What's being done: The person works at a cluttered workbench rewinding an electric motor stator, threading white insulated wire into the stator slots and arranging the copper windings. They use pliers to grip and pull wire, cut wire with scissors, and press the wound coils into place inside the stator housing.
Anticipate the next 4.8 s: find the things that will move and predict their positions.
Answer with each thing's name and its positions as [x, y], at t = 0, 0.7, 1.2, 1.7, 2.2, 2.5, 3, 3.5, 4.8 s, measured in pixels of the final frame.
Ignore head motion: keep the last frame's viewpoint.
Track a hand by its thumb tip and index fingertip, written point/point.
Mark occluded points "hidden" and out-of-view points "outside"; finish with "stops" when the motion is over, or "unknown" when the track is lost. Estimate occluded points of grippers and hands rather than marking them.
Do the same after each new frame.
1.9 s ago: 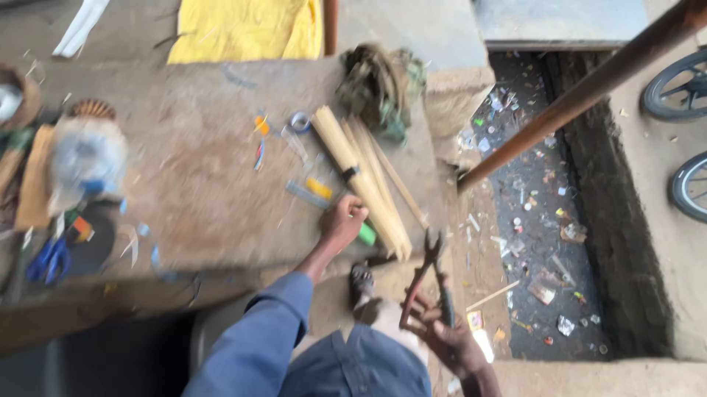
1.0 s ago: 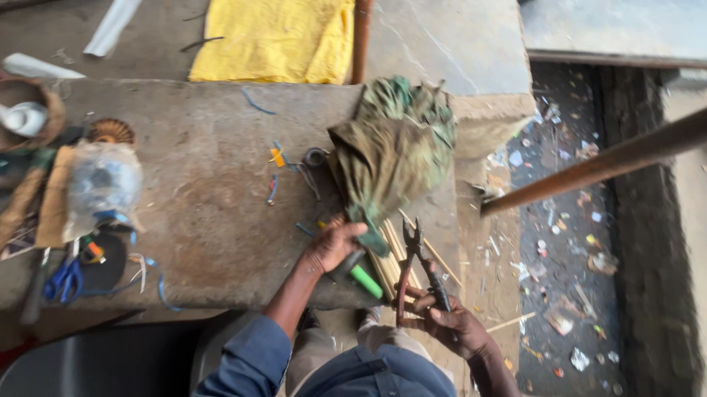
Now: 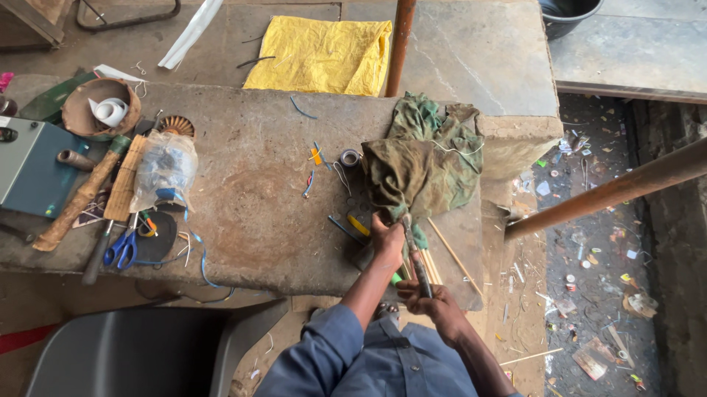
red-handled pliers: [415, 254] [407, 260] [409, 262] [419, 281] [397, 236] [407, 250] [423, 256] [424, 265] [535, 253]
green-brown rag: [423, 163] [416, 163] [422, 166] [419, 164] [428, 171] [419, 166] [420, 172] [425, 171] [405, 182]
left hand: [407, 217]/[389, 209] [406, 219]/[390, 205] [418, 222]/[396, 198] [359, 165]/[369, 176] [368, 193]/[406, 207] [339, 166]/[379, 165] [408, 208]/[401, 199] [416, 222]/[403, 225] [285, 354]/[272, 343]
right hand: [417, 307]/[401, 292] [404, 285]/[407, 289] [408, 285]/[408, 286] [437, 328]/[430, 318] [427, 280]/[430, 270] [434, 302]/[439, 289] [419, 294]/[422, 295] [434, 302]/[429, 296] [512, 277]/[513, 279]

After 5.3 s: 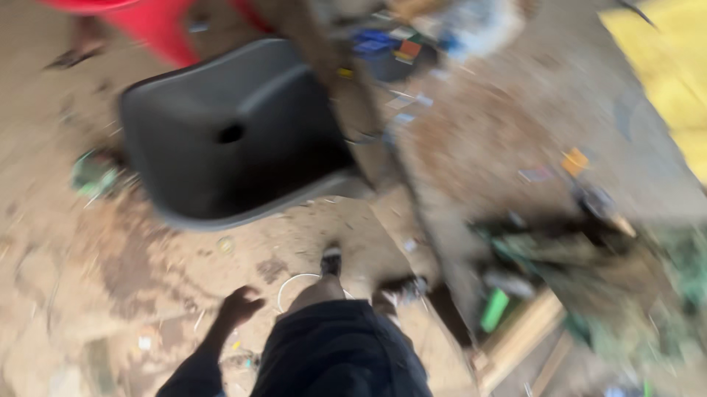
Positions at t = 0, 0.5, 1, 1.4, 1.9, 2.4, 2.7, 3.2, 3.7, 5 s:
red-handled pliers: hidden hidden hidden [166, 70] [86, 23] [211, 88] [244, 78] [255, 18] outside outside
left hand: [271, 296]/[261, 285] [244, 284]/[238, 273] [176, 314]/[176, 311] [144, 303]/[145, 300] [71, 213]/[75, 209] [81, 66]/[90, 72] [73, 29]/[77, 38] [117, 33]/[117, 40] outside/[153, 8] outside
right hand: [552, 361]/[559, 359] [453, 239]/[462, 230] [287, 126]/[294, 95] [168, 103]/[168, 80] [86, 64]/[86, 67] [192, 109]/[204, 109] [222, 95]/[230, 104] [229, 38]/[230, 51] outside outside

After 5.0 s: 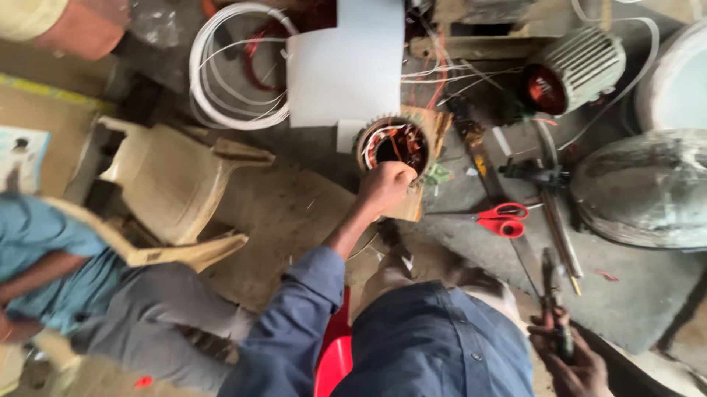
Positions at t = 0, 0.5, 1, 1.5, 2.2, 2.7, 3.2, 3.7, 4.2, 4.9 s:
red-handled pliers: [553, 300] [503, 246] [452, 235] [452, 235] [456, 234] [450, 241] [452, 237] [449, 241] [455, 239] [448, 238]
left hand: [408, 173]/[413, 174] [408, 182]/[407, 183] [418, 194]/[415, 194] [422, 198]/[421, 197] [421, 195]/[420, 195] stops
right hand: [541, 345]/[539, 330] [497, 293]/[504, 268] [474, 275]/[474, 245] [482, 273]/[472, 243] [483, 276]/[492, 249] [461, 280]/[467, 288] [471, 276]/[472, 246] [455, 277]/[456, 284] [466, 271]/[471, 246] [457, 275]/[468, 273]

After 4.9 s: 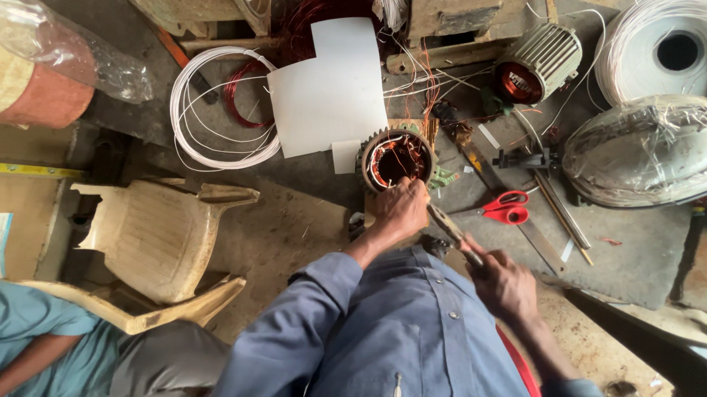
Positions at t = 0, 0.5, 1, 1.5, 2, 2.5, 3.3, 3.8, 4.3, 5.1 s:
red-handled pliers: [455, 235] [464, 252] [435, 236] [430, 236] [436, 234] [485, 281] [459, 257] [450, 244] [444, 247] [443, 246]
left hand: [428, 199]/[419, 196] [426, 194]/[419, 195] [426, 190]/[422, 193] [432, 204]/[429, 204] [433, 207]/[429, 207] [431, 206]/[429, 206] [422, 201]/[418, 199] [421, 206]/[419, 208] stops
right hand: [472, 269]/[482, 265] [473, 291]/[474, 268] [420, 277]/[422, 261] [413, 261]/[406, 255] [415, 259]/[410, 266] [454, 288]/[450, 286] [454, 289]/[464, 271] [460, 270]/[464, 249] [457, 278]/[462, 275] [454, 280]/[458, 258]

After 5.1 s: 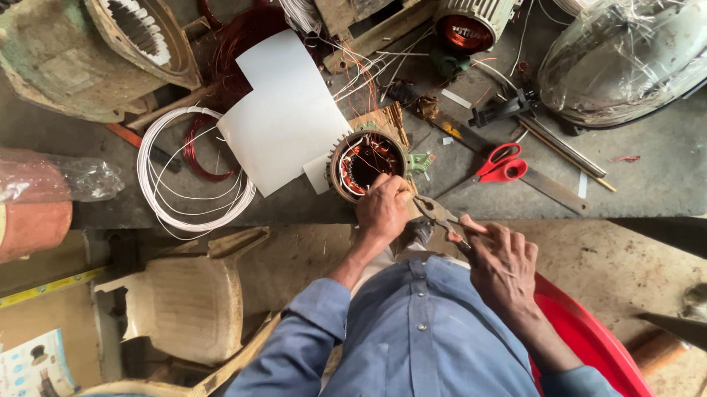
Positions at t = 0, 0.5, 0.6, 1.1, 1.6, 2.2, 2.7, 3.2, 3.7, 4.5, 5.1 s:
red-handled pliers: [447, 222] [452, 239] [455, 239] [451, 227] [445, 226] [451, 228] [447, 220] [446, 220] [447, 221] [508, 250] [491, 178]
left hand: [406, 190]/[407, 194] [411, 191]/[409, 195] [410, 192]/[410, 196] [408, 196]/[406, 198] [407, 197]/[407, 198] [408, 195]/[407, 196] [407, 196]/[406, 197] [408, 195]/[405, 197] [407, 195]/[406, 196] [408, 192]/[405, 188] [390, 196]/[383, 190]
right hand: [470, 252]/[467, 229] [481, 261]/[490, 276] [487, 263]/[486, 278] [484, 264]/[476, 240] [470, 260]/[474, 255] [475, 266]/[471, 243] [482, 254]/[471, 228] [477, 255]/[467, 229] [484, 257]/[472, 232] [509, 248]/[508, 261] [403, 192]/[394, 175]

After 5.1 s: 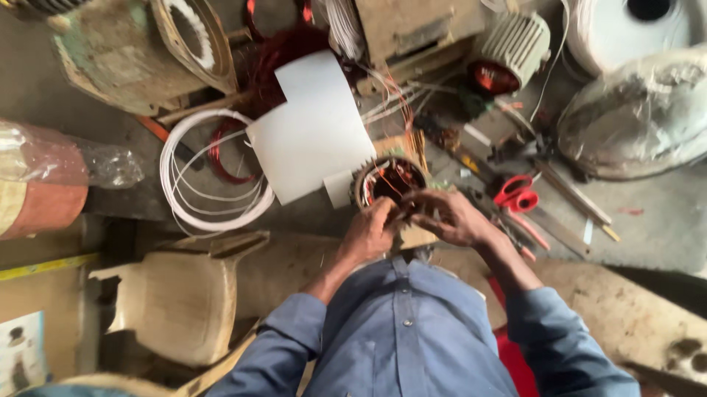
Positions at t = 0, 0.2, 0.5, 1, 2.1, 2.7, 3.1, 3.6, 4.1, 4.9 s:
small green motor stator with copper windings: [390, 185] [394, 186] [397, 191] [384, 190] [381, 186] [385, 196] [394, 201] [402, 203] [399, 197] [393, 189]
left hand: [403, 221]/[397, 214] [412, 225]/[402, 216] [411, 227]/[404, 222] [403, 213]/[400, 214] [401, 205]/[398, 202] [368, 245]/[364, 232] [394, 252]/[404, 240] [363, 279]/[374, 276] [356, 275]/[365, 273] [317, 273]/[331, 256]
right hand: [417, 218]/[410, 202] [415, 217]/[408, 211] [426, 218]/[421, 211] [418, 207]/[412, 204] [426, 187]/[415, 183] [504, 244]/[501, 234] [424, 235]/[428, 243] [440, 246]/[444, 252] [416, 253]/[415, 243] [462, 285]/[465, 276]

